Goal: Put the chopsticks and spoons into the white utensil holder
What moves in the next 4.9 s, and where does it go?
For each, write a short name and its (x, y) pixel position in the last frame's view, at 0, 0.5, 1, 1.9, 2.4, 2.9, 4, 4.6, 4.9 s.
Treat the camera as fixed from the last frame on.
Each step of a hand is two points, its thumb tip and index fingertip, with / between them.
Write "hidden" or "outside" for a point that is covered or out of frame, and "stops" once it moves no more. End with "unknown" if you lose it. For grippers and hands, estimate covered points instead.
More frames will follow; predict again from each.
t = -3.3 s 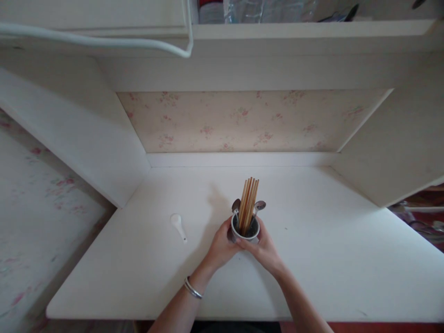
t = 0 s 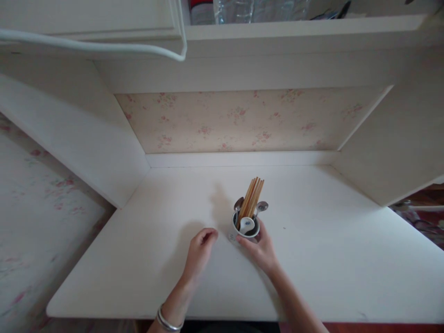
perforated white utensil holder: (245, 229) (289, 199) (300, 198) stops
white ceramic soup spoon: (246, 226) (295, 193) (307, 193) stops
long metal spoon: (259, 210) (310, 183) (325, 183) stops
metal spoon: (239, 205) (288, 179) (303, 178) stops
bunch of wooden chopsticks: (251, 199) (301, 173) (317, 174) stops
left hand: (217, 230)/(219, 233) (224, 254)/(227, 260) (224, 257)/(228, 262) (222, 253)/(225, 257) (222, 254)/(225, 259) stops
right hand: (236, 238)/(245, 215) (286, 199)/(295, 191) (297, 198)/(305, 192) (261, 244)/(263, 246) (246, 248)/(244, 235) (245, 246)/(243, 234) (245, 246)/(242, 235) (249, 243)/(246, 238) (294, 208)/(308, 207)

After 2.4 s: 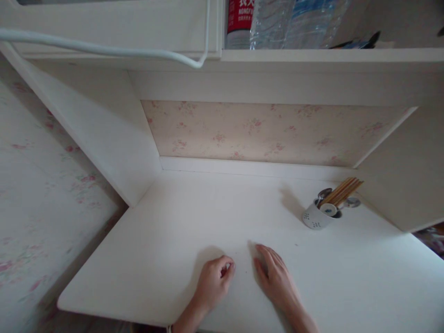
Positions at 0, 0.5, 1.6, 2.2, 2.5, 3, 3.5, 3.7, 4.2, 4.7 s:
perforated white utensil holder: (318, 216) (318, 216) (318, 216) (318, 216) (318, 216) (322, 214) (277, 233) (239, 266) (227, 292) (234, 296)
white ceramic soup spoon: (328, 209) (328, 209) (328, 209) (328, 209) (328, 209) (328, 210) (281, 225) (239, 248) (206, 256) (198, 233)
long metal spoon: (350, 203) (350, 203) (350, 203) (350, 203) (350, 203) (348, 202) (287, 205) (235, 223) (198, 244) hidden
metal spoon: (324, 194) (324, 194) (324, 194) (324, 194) (324, 194) (323, 194) (268, 208) (220, 239) hidden hidden
bunch of wooden chopsticks: (341, 192) (341, 192) (341, 192) (341, 192) (341, 192) (340, 191) (276, 200) (225, 224) (198, 247) (189, 239)
left hand: (234, 265)/(237, 272) (235, 266)/(237, 272) (235, 266)/(237, 273) (235, 267)/(238, 272) (234, 267)/(237, 273) (234, 267)/(237, 273) (223, 251)/(224, 241) (206, 236)/(208, 217) (199, 234)/(203, 232) (187, 212)/(182, 220)
right hand: (258, 262)/(256, 248) (258, 260)/(255, 247) (258, 260)/(254, 248) (262, 258)/(258, 251) (311, 226)/(326, 226) (304, 214)/(330, 216) (269, 239)/(275, 226) (233, 277)/(234, 250) (231, 271)/(220, 280) (238, 276)/(225, 281)

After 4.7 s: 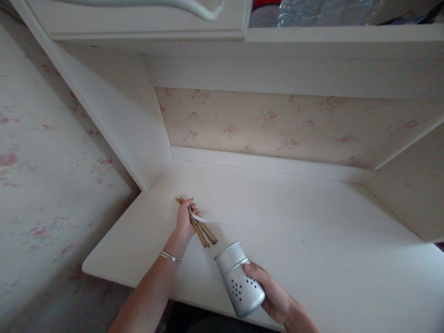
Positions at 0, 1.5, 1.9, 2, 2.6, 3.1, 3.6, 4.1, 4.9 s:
perforated white utensil holder: (239, 279) (243, 262) (243, 263) (243, 264) (235, 186) (215, 175) (207, 176) stops
white ceramic soup spoon: (206, 220) hidden hidden hidden (186, 175) stops
bunch of wooden chopsticks: (197, 225) (183, 183) stops
left hand: (196, 200)/(191, 207) (180, 160)/(177, 160) (180, 169)/(176, 168) (183, 175)/(179, 171) (196, 249)/(196, 241) (196, 244)/(198, 241) (195, 244)/(198, 241) (229, 235)/(226, 239) (240, 238)/(236, 245)
right hand: (244, 262)/(230, 266) (250, 256)/(236, 253) (249, 258)/(236, 253) (250, 263)/(238, 252) (229, 189)/(240, 182) (209, 181)/(219, 170) (206, 187)/(220, 175) (236, 246)/(234, 249) (238, 253)/(231, 253)

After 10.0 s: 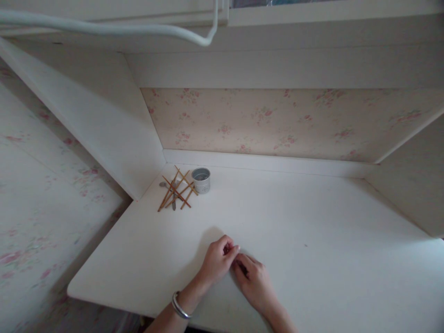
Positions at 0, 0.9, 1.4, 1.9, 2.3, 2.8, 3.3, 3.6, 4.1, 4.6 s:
perforated white utensil holder: (201, 180) (201, 180) (199, 179) (219, 187) (267, 244) (269, 249) (268, 246) (268, 246) (262, 243) (248, 238)
white ceramic soup spoon: (179, 180) (179, 180) (179, 180) (179, 180) (179, 180) (185, 188) (191, 196) (195, 202) (196, 204) (199, 209)
bunch of wooden chopsticks: (177, 190) (177, 190) (177, 190) (177, 190) (177, 190) (183, 189) (187, 198) (198, 227) (199, 233) (193, 233)
single wooden chopstick: hidden hidden hidden hidden hidden hidden hidden hidden (206, 222) (209, 212)
left hand: (238, 247)/(235, 252) (207, 272)/(201, 288) (207, 266)/(201, 280) (208, 269)/(202, 283) (196, 240)/(193, 247) (195, 183)/(190, 176) (197, 194)/(195, 190) (212, 222)/(211, 215) (209, 222)/(207, 219) (211, 219)/(209, 226)
right hand: (236, 264)/(229, 264) (219, 218)/(223, 206) (192, 184)/(206, 166) (214, 188)/(230, 174) (264, 252)/(284, 232) (261, 261)/(289, 241) (260, 258)/(283, 238) (259, 259)/(283, 237) (256, 256)/(275, 232) (241, 250)/(254, 228)

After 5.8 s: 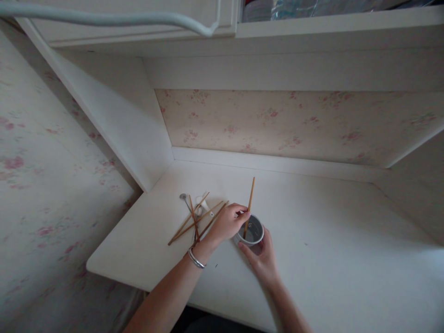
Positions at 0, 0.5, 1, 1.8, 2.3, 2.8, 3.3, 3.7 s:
single wooden chopstick: (198, 221) (198, 221) (198, 221) (198, 221) (196, 222) (221, 195) (260, 194) (278, 200)
left hand: (250, 213)/(252, 212) (249, 215)/(250, 211) (253, 256)/(243, 217) (247, 239)/(243, 221) (248, 249)/(243, 221) unknown

